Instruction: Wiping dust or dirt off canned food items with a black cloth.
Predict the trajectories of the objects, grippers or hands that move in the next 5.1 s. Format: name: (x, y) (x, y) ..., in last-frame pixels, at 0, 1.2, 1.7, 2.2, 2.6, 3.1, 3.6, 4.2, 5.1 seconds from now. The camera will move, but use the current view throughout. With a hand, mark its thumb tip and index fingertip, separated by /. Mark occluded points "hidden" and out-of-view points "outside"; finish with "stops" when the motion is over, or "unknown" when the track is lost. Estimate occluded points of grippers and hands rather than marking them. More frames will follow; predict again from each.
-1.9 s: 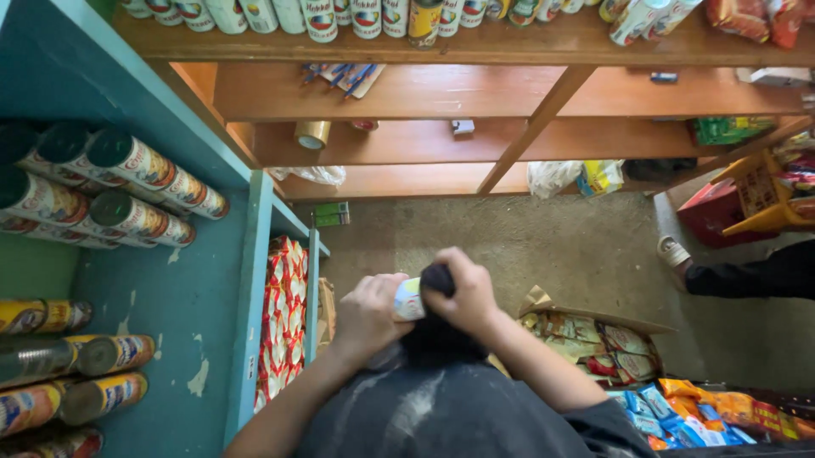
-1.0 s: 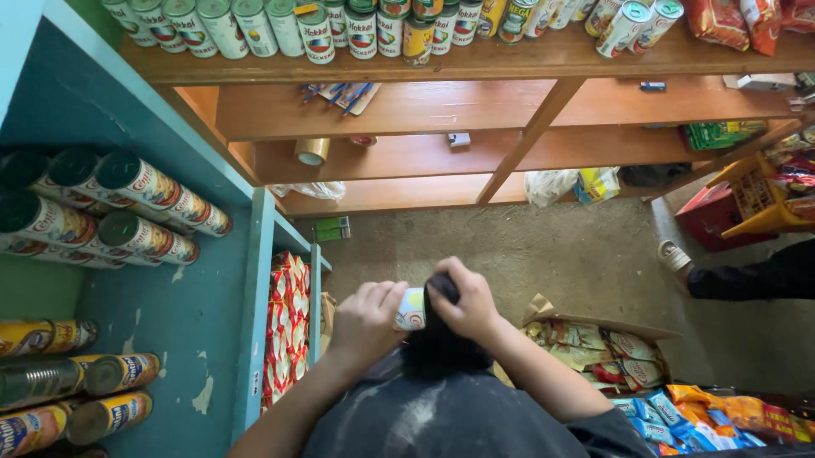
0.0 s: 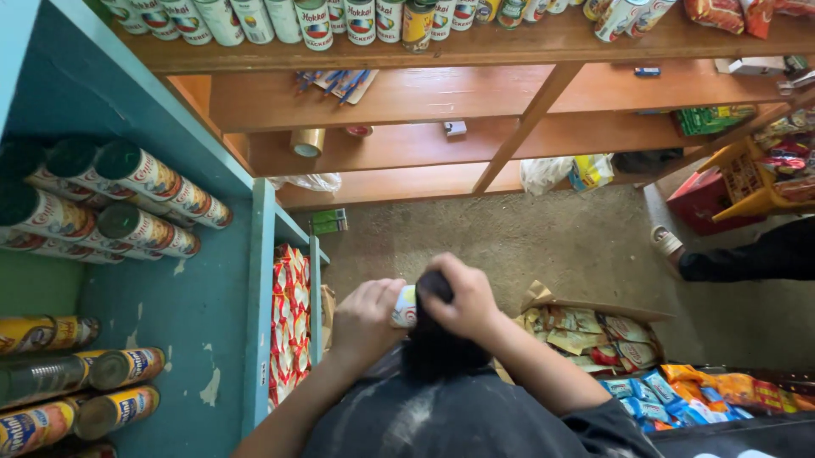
white-labeled food can: (404, 307) (398, 300) (396, 299) (403, 306) (403, 291) (398, 284) (400, 277) (404, 288) (397, 282)
black cloth: (436, 324) (420, 335) (426, 325) (435, 331) (441, 306) (434, 302) (437, 300) (439, 302) (429, 307)
left hand: (406, 316)/(401, 279) (402, 305)/(393, 275) (395, 309)/(391, 277) (398, 311)/(396, 278) (402, 302)/(399, 265) (407, 310)/(399, 263) (404, 301)/(401, 257) (405, 297)/(399, 262) (406, 297)/(396, 263)
right hand: (422, 301)/(426, 273) (412, 326)/(418, 294) (413, 305)/(418, 277) (418, 304)/(422, 279) (422, 287)/(428, 263) (418, 309)/(419, 272) (424, 295)/(425, 258) (426, 292)/(430, 262) (419, 289)/(421, 259)

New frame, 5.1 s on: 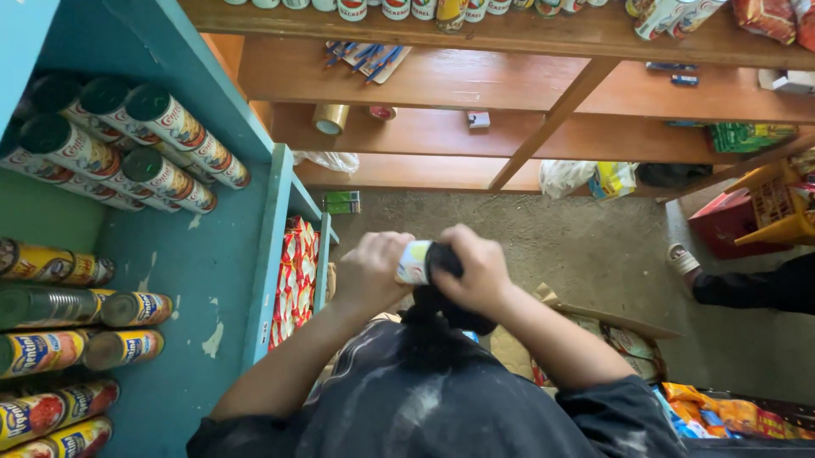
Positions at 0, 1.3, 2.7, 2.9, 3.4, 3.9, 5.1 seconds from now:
black cloth: (443, 290) (452, 286) (461, 284) (459, 296) (465, 284) (458, 297) (459, 278)
right hand: (435, 271)/(441, 241) (440, 272)/(442, 242) (448, 263)/(452, 236) (445, 279)/(448, 249) (453, 265)/(457, 236) (442, 280)/(446, 249) (445, 251)/(450, 224)

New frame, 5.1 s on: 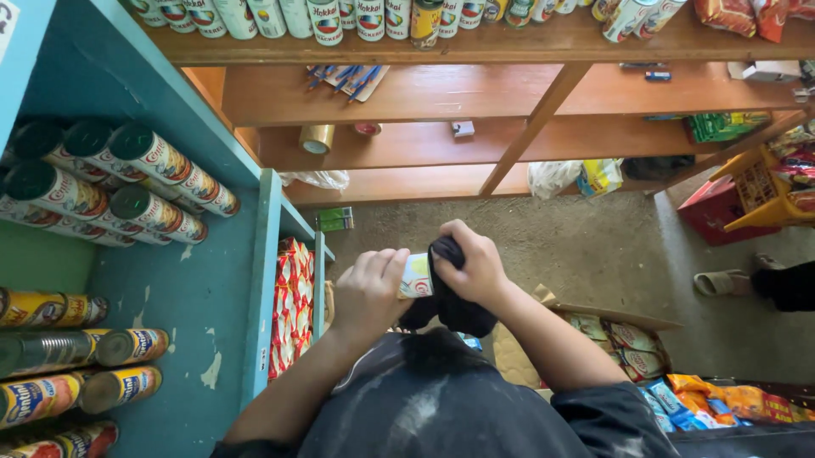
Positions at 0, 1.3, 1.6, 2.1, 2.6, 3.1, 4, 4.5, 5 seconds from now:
black cloth: (450, 291) (444, 310) (446, 303) (443, 308) (448, 293) (446, 308) (448, 310) (444, 312) (449, 303)
right hand: (435, 266)/(437, 239) (425, 282)/(428, 255) (431, 276)/(434, 247) (430, 287)/(429, 256) (434, 269)/(434, 242) (430, 285)/(430, 256) (430, 287)/(432, 254) (428, 294)/(430, 262) (434, 279)/(435, 250)

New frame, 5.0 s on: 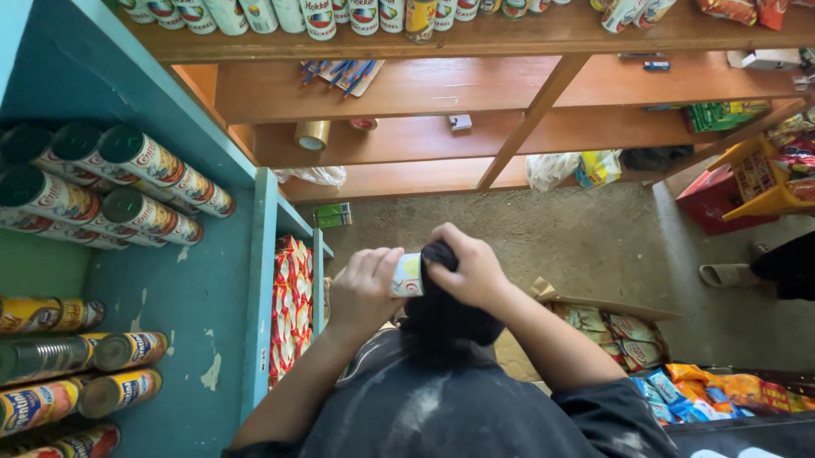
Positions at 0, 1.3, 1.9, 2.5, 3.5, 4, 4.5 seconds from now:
white-labeled food can: (406, 275) (407, 278) (399, 273) (375, 268) (379, 278) stops
black cloth: (446, 302) (446, 301) (429, 306) (397, 311) (401, 318) (398, 324) (406, 313)
left hand: (410, 286)/(401, 249) (409, 283)/(406, 251) (404, 290)/(403, 250) (380, 277)/(380, 241) (385, 289)/(387, 254) stops
right hand: (429, 278)/(429, 249) (428, 279)/(433, 250) (417, 296)/(422, 262) (395, 288)/(401, 257) (399, 297)/(408, 267) stops

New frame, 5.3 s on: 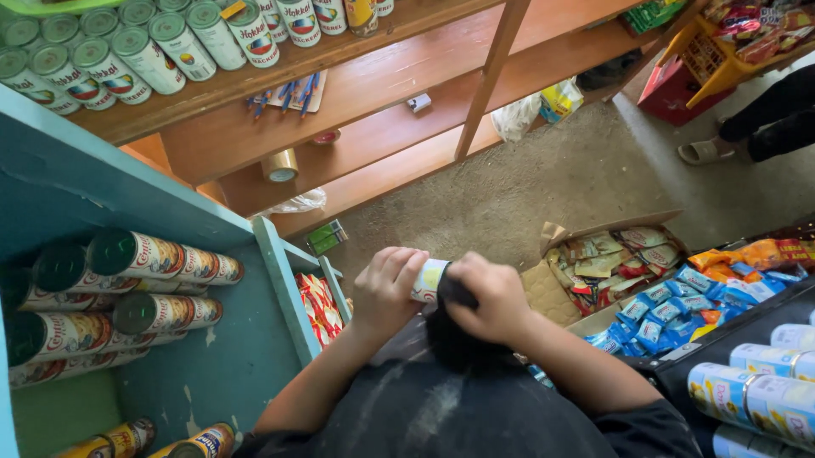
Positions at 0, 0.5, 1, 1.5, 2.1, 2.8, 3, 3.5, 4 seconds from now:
white-labeled food can: (428, 280) (429, 280) (432, 276) (438, 273) (439, 279) (436, 278) (434, 282) (443, 284) (454, 281)
black cloth: (455, 317) (461, 308) (458, 318) (475, 295) (476, 301) (474, 302) (462, 319) (476, 304) (474, 323)
left hand: (438, 281)/(427, 252) (431, 277)/(426, 251) (437, 280)/(431, 250) (439, 277)/(433, 246) (440, 279)/(434, 252) (438, 277)/(434, 250) (436, 278)/(431, 252) (439, 297)/(443, 257) (453, 289)/(457, 255)
right hand: (448, 302)/(447, 273) (448, 285)/(448, 259) (450, 303)/(449, 273) (463, 271)/(464, 246) (462, 277)/(461, 252) (459, 285)/(461, 257) (453, 295)/(453, 266) (466, 295)/(468, 264) (468, 315)/(473, 285)

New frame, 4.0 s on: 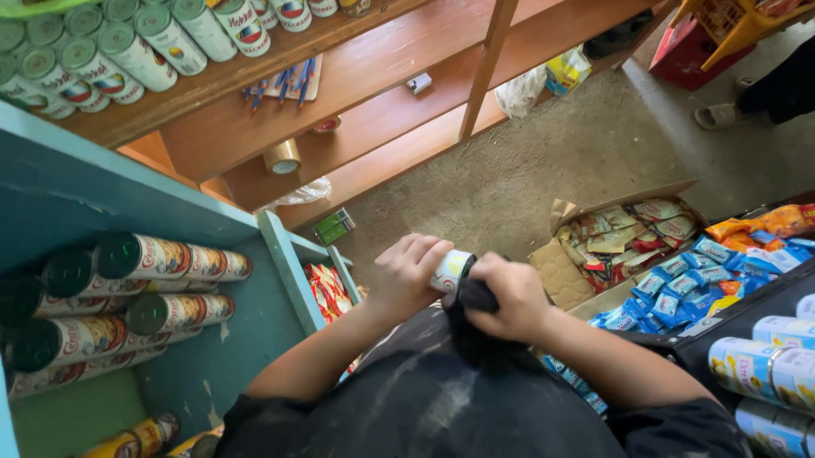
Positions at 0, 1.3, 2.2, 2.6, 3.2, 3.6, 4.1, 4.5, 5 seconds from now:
black cloth: (472, 313) (469, 302) (472, 299) (483, 301) (478, 301) (480, 289) (476, 304) (474, 299) (469, 299)
right hand: (467, 305)/(470, 274) (462, 299)/(466, 262) (462, 289)/(468, 255) (468, 285)/(474, 249) (463, 283)/(467, 249) (465, 281)/(471, 247) (463, 281)/(469, 247) (460, 284)/(468, 250) (453, 288)/(460, 255)

